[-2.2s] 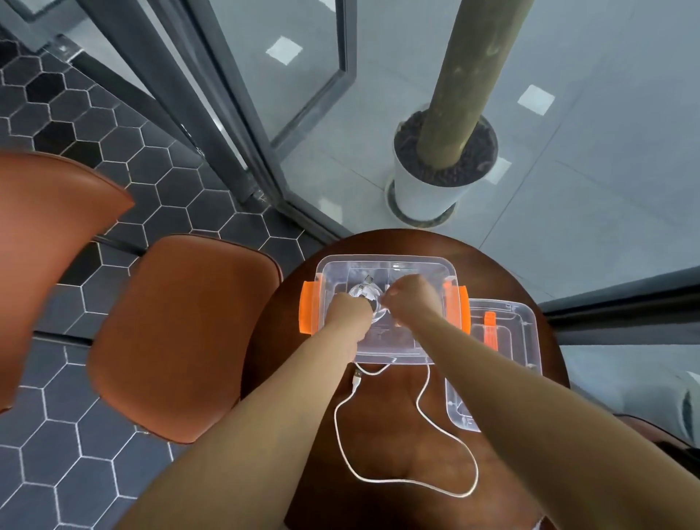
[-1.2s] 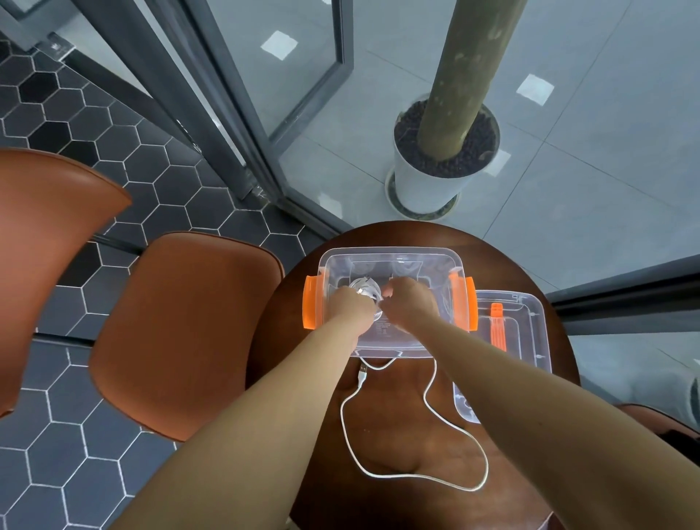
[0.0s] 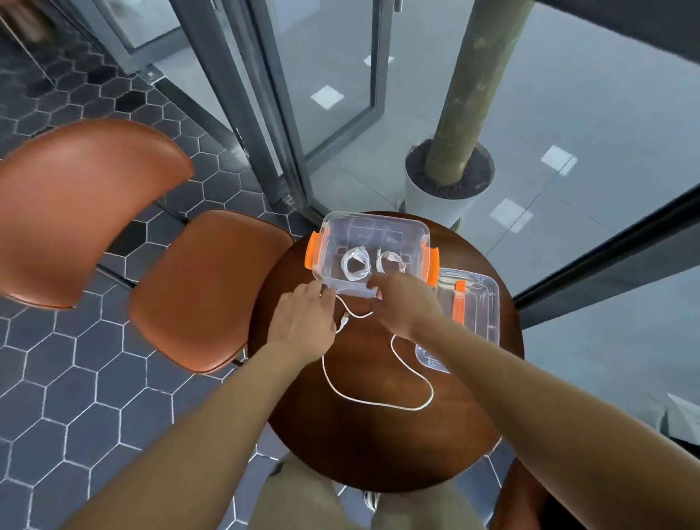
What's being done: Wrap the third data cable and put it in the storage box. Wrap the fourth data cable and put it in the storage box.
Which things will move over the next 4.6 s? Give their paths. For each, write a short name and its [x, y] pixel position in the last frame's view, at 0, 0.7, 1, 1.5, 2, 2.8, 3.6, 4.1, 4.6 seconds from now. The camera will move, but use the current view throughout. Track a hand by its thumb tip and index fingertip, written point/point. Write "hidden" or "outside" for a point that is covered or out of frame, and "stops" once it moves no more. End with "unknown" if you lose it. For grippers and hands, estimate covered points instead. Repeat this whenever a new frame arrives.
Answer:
white USB data cable: [394, 405] [364, 402] [368, 406] [387, 342] [328, 316] [338, 319] [290, 293] [319, 323] [292, 311]
left hand: [332, 313]/[330, 289] [329, 336]/[323, 328] [326, 332]/[323, 330] [314, 318]/[316, 320] [288, 272]/[310, 274] [297, 285]/[317, 291] [265, 242]/[287, 233] [311, 298]/[332, 316] [303, 287]/[326, 298]
right hand: [370, 292]/[366, 279] [344, 323]/[349, 327] [345, 333]/[334, 331] [319, 341]/[318, 349] [318, 323]/[318, 333] [321, 260]/[317, 274] [312, 319]/[314, 329] [334, 285]/[336, 296] [303, 261]/[314, 271]

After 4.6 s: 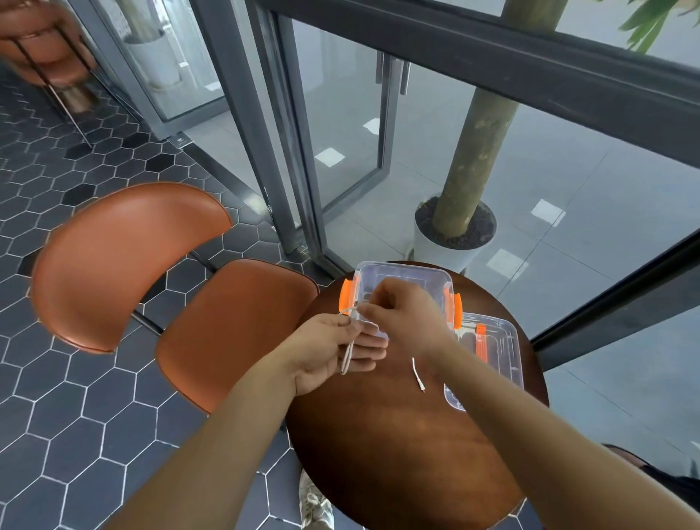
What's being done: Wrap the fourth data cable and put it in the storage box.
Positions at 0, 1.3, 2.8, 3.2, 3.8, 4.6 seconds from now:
white USB data cable: [350, 348] [343, 332] [351, 312] [376, 331] [374, 334] [374, 343]
left hand: [360, 326]/[379, 336] [318, 273]/[339, 283] [332, 270]/[361, 271] [374, 296]/[395, 318] [374, 311]/[384, 336] [387, 323]/[398, 346]
right hand: [361, 303]/[372, 311] [377, 364]/[371, 366] [389, 345]/[390, 357] [401, 333]/[392, 337] [377, 314]/[362, 294] [412, 283]/[415, 288]

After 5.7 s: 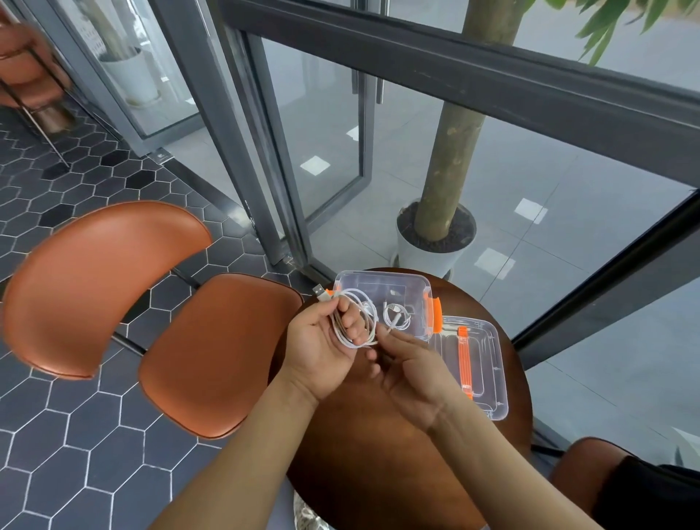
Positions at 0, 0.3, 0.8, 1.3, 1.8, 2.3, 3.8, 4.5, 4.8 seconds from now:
white USB data cable: [353, 318] [358, 317] [362, 330] [369, 335] [359, 321] [387, 344] [378, 347] [381, 343] [375, 346]
left hand: [342, 301]/[345, 309] [348, 300]/[352, 309] [355, 314]/[362, 327] [358, 330]/[368, 336] [351, 322]/[364, 325] [377, 339]/[390, 346] [364, 343]/[366, 328] [364, 326]/[372, 325] [358, 332]/[362, 324]
right hand: [373, 332]/[359, 331] [376, 325]/[362, 327] [376, 337]/[366, 337] [389, 340]/[382, 345] [403, 350]/[390, 348] [398, 359]/[389, 352] [392, 328]/[389, 326] [395, 321]/[395, 323] [379, 344]/[388, 327]

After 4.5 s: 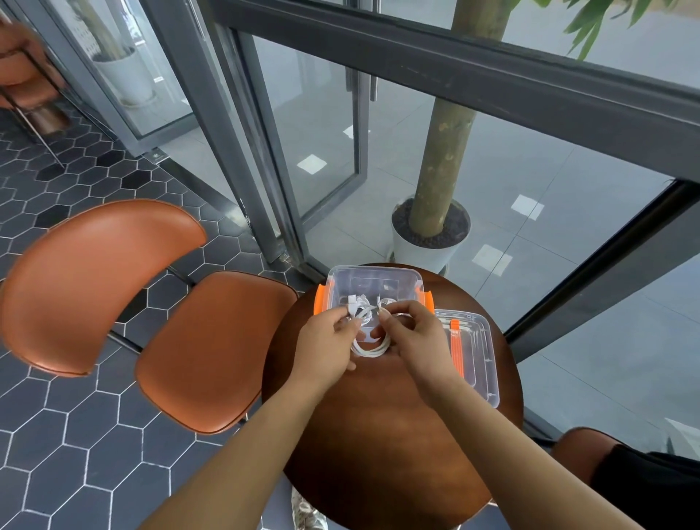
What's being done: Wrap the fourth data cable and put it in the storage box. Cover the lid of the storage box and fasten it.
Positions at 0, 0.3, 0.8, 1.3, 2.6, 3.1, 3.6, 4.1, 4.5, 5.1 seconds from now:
white USB data cable: [370, 333] [364, 337] [368, 335] [380, 331] [382, 305] [386, 302] [391, 307] stops
left hand: [353, 317]/[361, 316] [347, 323]/[352, 316] [353, 330]/[348, 314] [364, 327]/[362, 311] [369, 306]/[378, 303] [376, 302]/[385, 303] [380, 293]/[382, 283] [414, 314]/[414, 290] [442, 356]/[441, 334] [433, 368]/[424, 364]
right hand: [383, 312]/[383, 314] [368, 335]/[377, 318] [383, 326]/[382, 320] [397, 324]/[397, 317] [397, 300]/[396, 295] [393, 305]/[400, 293] [401, 296]/[395, 284] [455, 313]/[451, 304] [485, 363]/[478, 351] [495, 380]/[497, 378]

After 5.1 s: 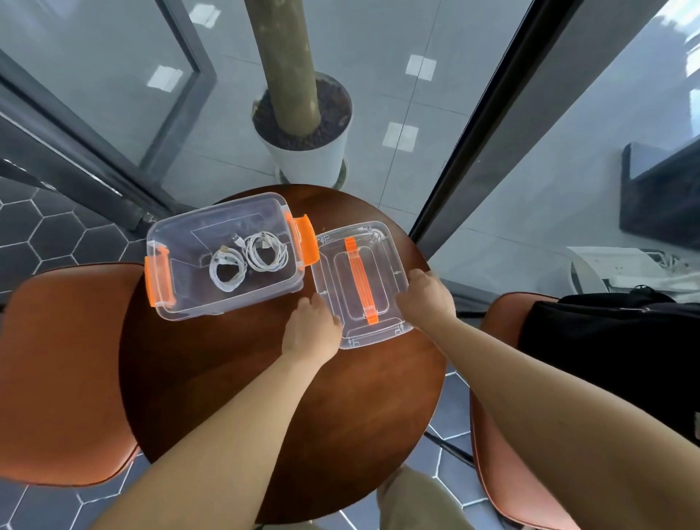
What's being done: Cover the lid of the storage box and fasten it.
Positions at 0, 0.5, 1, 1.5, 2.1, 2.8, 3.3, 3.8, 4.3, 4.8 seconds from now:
clear lid with orange handle: [362, 284] [369, 286] [376, 251] [321, 238] [255, 243] [223, 251] [235, 251] [243, 257] stops
left hand: [333, 313]/[323, 309] [332, 306]/[326, 303] [346, 296]/[340, 284] [199, 197]/[255, 239] [142, 264]/[169, 248] [117, 257]/[129, 252] [147, 250]/[157, 265] [161, 256]/[166, 261] [167, 265]/[138, 265] [163, 270]/[160, 273]
right hand: [407, 296]/[409, 293] [421, 289]/[418, 297] [430, 246]/[434, 247] [379, 255]/[365, 233] [329, 200]/[340, 188] [271, 243]/[285, 229] [279, 230]/[291, 219] [284, 241]/[297, 230] [279, 246]/[314, 216] [279, 245]/[315, 228]

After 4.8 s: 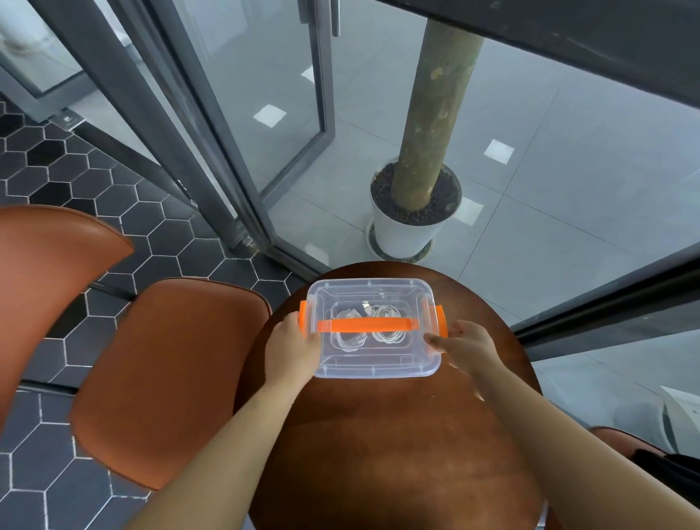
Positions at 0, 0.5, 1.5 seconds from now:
left hand: [316, 325]/[311, 325] [347, 329]/[331, 288] [393, 342]/[382, 295]
right hand: [421, 332]/[448, 320] [424, 336]/[438, 328] [434, 337]/[433, 312]

